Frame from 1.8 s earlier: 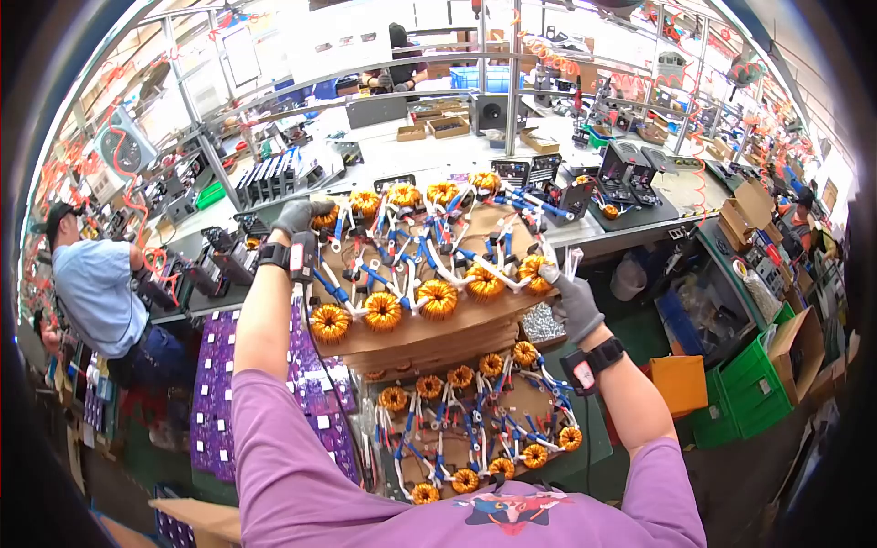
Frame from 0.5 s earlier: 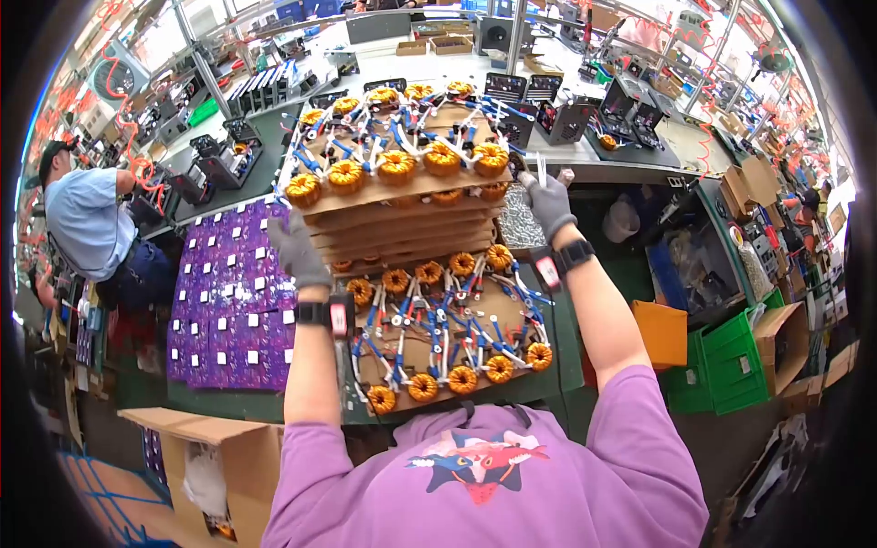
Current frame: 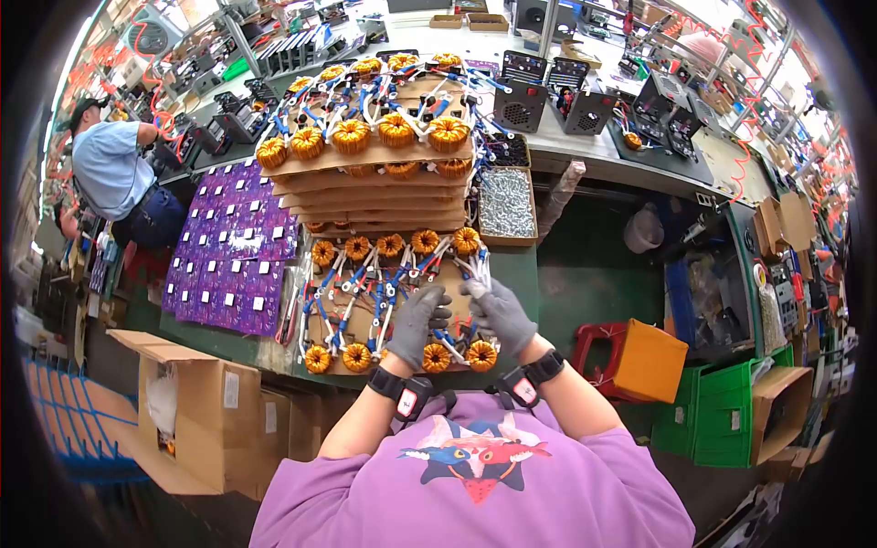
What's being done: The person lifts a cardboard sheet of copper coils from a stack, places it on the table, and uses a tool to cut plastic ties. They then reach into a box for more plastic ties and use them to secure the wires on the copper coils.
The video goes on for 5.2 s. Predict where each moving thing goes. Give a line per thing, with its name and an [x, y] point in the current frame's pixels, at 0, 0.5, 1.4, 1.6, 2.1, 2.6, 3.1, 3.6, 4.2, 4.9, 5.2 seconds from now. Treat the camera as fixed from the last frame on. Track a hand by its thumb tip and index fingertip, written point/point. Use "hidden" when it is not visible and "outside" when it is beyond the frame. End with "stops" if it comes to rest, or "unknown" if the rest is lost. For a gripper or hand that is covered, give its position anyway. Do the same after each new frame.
bunch of white plastic ties: [478, 271] [507, 280] [551, 293] [544, 295] [530, 284] [514, 284] [501, 299] [510, 290] [507, 289] [510, 307] [485, 331]
left hand: [431, 291]/[443, 292] [431, 357]/[434, 352] [493, 328]/[471, 297] [491, 328]/[468, 305] [500, 324]/[488, 316] [502, 324]/[487, 315] [493, 327]/[486, 326] [495, 330]/[499, 327] [498, 316]/[487, 315] [464, 337]/[453, 323] [465, 320]/[455, 321]
right hand: [473, 284]/[465, 292] [449, 228]/[466, 226] [540, 307]/[532, 309] [535, 304]/[530, 308] [522, 299]/[528, 297] [508, 300]/[515, 299] [494, 319]/[504, 306] [498, 304]/[498, 309] [498, 311]/[499, 309] [496, 318]/[494, 323] [483, 342]/[485, 342]

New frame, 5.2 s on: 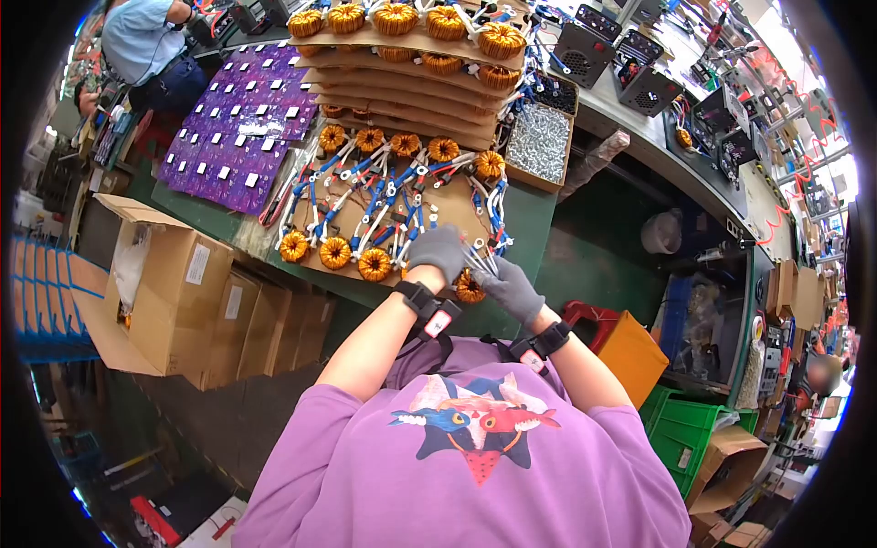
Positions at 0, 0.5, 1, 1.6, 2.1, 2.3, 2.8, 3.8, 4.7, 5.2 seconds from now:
bunch of white plastic ties: [481, 262] [495, 244] [487, 236] [478, 226] [476, 234] [460, 232] [467, 227] [477, 218] [448, 208] [435, 197]
left hand: [463, 244]/[452, 243] [459, 259]/[444, 244] [455, 258]/[446, 241] [459, 260]/[448, 244] [459, 256]/[448, 241] [460, 259]/[450, 242] [454, 262]/[449, 263] [457, 252]/[447, 245] [408, 229]/[402, 221] [409, 237]/[397, 227]
right hand: [476, 273]/[477, 274] [481, 253]/[478, 251] [484, 251]/[478, 252] [480, 242]/[483, 247] [474, 248]/[482, 243] [463, 251]/[469, 248] [454, 251]/[469, 243] [461, 236]/[462, 237] [436, 221]/[435, 228] [422, 215]/[431, 220]

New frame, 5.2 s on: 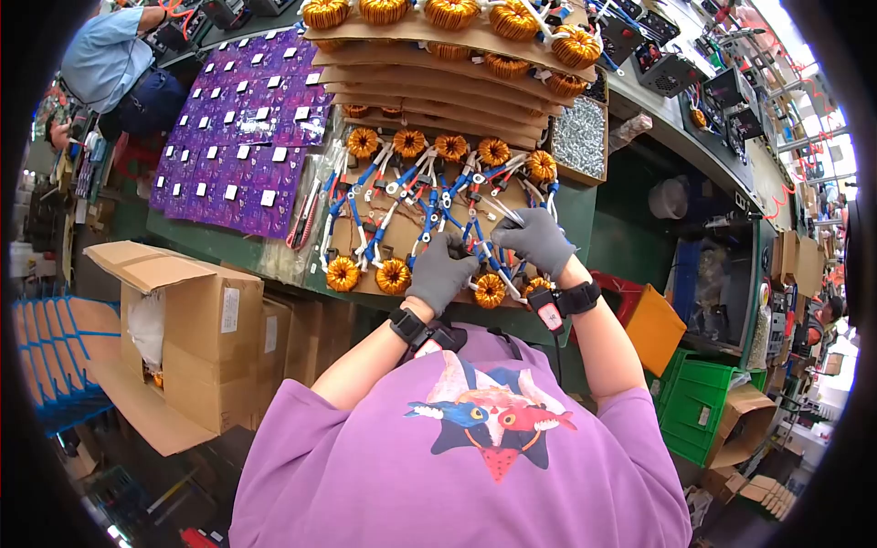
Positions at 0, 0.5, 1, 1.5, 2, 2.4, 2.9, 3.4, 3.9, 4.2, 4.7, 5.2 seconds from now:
bunch of white plastic ties: [506, 214] [495, 211] [489, 221] [477, 224] [479, 223] [484, 220] [493, 216] [482, 215] [468, 229] [465, 230] [457, 224] [438, 228]
left hand: [478, 255]/[460, 244] [474, 258]/[458, 247] [473, 259]/[459, 244] [463, 260]/[457, 261] [465, 258]/[454, 259] [471, 254]/[470, 256] [466, 249]/[466, 251] [472, 248]/[458, 225] [420, 249]/[423, 232] [417, 250]/[419, 232] [434, 258]/[415, 221] [435, 255]/[423, 228]
right hand: [497, 236]/[501, 237] [488, 238]/[496, 239] [479, 245]/[485, 246] [465, 250]/[484, 239] [464, 249]/[482, 243] [468, 240]/[476, 240] [477, 231]/[480, 240] [463, 238]/[466, 241] [465, 242]/[463, 252] [459, 239]/[455, 246] [443, 236]/[446, 243] [443, 234]/[444, 228]

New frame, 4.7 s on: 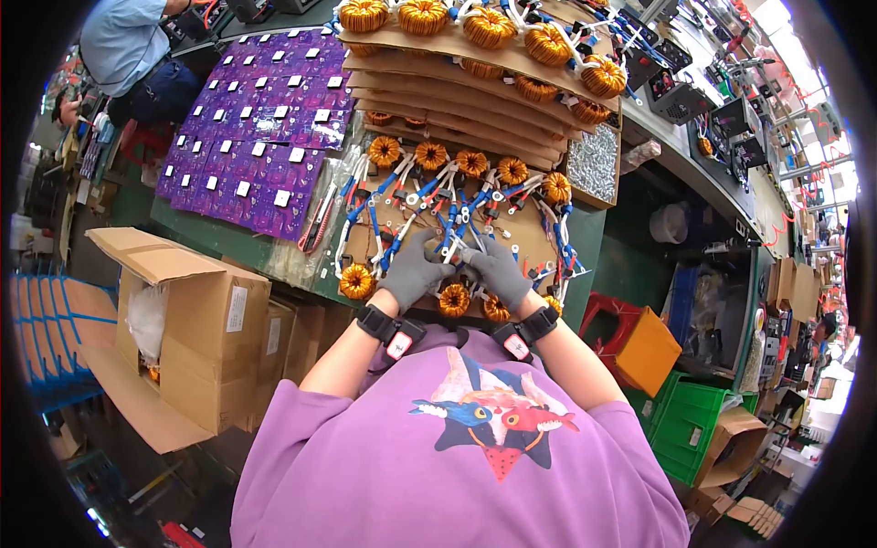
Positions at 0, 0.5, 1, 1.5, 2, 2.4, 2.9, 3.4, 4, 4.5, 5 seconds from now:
bunch of white plastic ties: [476, 240] [456, 243] [478, 237] [468, 257] [458, 253] [455, 247] [468, 241] [467, 242] [462, 212] [431, 229] [413, 224]
left hand: [451, 272]/[433, 233] [451, 269]/[439, 241] [448, 285]/[442, 257] [441, 281]/[437, 256] [443, 276]/[437, 255] [438, 281]/[435, 282] [440, 277]/[439, 273] [441, 270]/[433, 266] [396, 249]/[390, 224] [380, 254]/[370, 225] [390, 250]/[377, 235]
right hand: [462, 251]/[463, 258] [461, 249]/[461, 243] [474, 245]/[476, 247] [459, 272]/[461, 270] [451, 269]/[455, 267] [444, 265]/[452, 261] [454, 254]/[450, 260] [446, 261]/[447, 264] [458, 220]/[465, 233] [426, 242]/[424, 237] [406, 243]/[415, 244]

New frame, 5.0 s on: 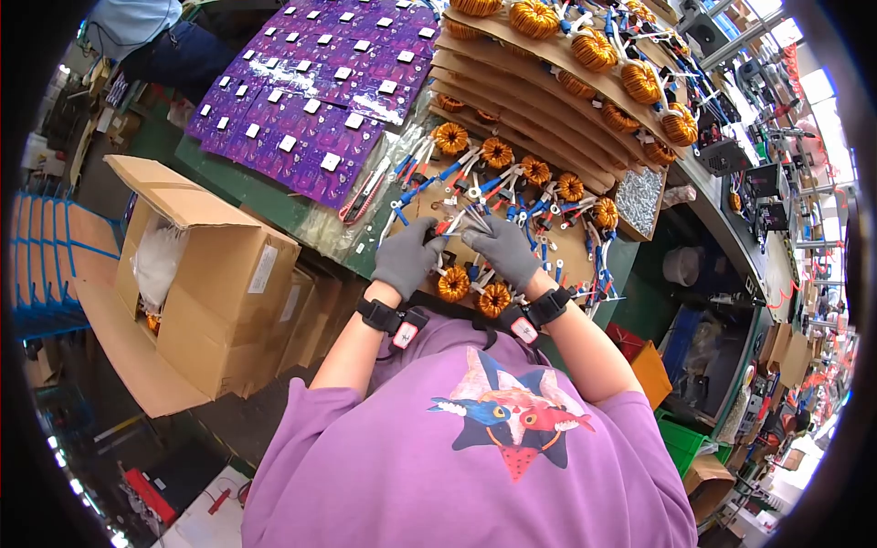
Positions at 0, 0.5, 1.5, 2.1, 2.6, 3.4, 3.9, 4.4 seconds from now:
bunch of white plastic ties: [476, 219] [468, 216] [454, 222] [462, 217] [458, 216] [462, 207] [462, 207] [458, 217]
left hand: [445, 240]/[432, 221] [441, 243]/[434, 223] [427, 245]/[419, 241] [434, 249]/[434, 248] [438, 240]/[430, 238] [440, 241]/[434, 236] [437, 233]/[429, 233] [431, 230]/[429, 216]
right hand: [466, 236]/[472, 239] [460, 234]/[465, 237] [441, 240]/[453, 232] [449, 226]/[452, 236] [443, 231]/[443, 235] [452, 217]/[457, 230] [447, 222]/[449, 230] [443, 232]/[443, 233]

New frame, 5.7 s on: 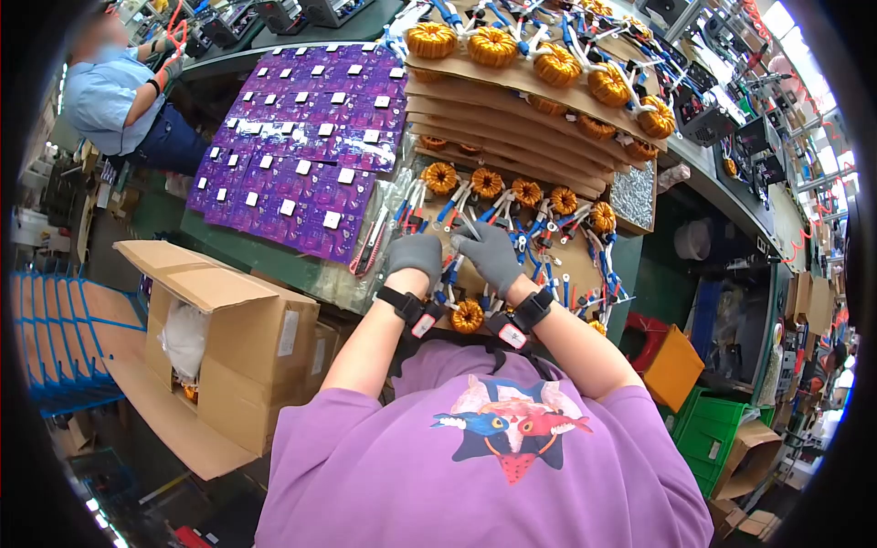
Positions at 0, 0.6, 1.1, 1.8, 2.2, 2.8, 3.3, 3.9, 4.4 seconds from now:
bunch of white plastic ties: [467, 226] [488, 192] [492, 200] [485, 166] [463, 169] [460, 160] [464, 152] [453, 156] [452, 160]
left hand: [431, 257]/[426, 258] [411, 219]/[420, 206] [424, 204]/[431, 198] [440, 193]/[441, 175] [441, 184]/[437, 168] stops
right hand: [456, 240]/[457, 236] [476, 200]/[467, 212] [480, 207]/[474, 207] [462, 175]/[467, 184] [447, 181]/[457, 185] [446, 174]/[458, 180] [445, 170]/[453, 176] [441, 172]/[453, 177] [438, 175]/[449, 179]

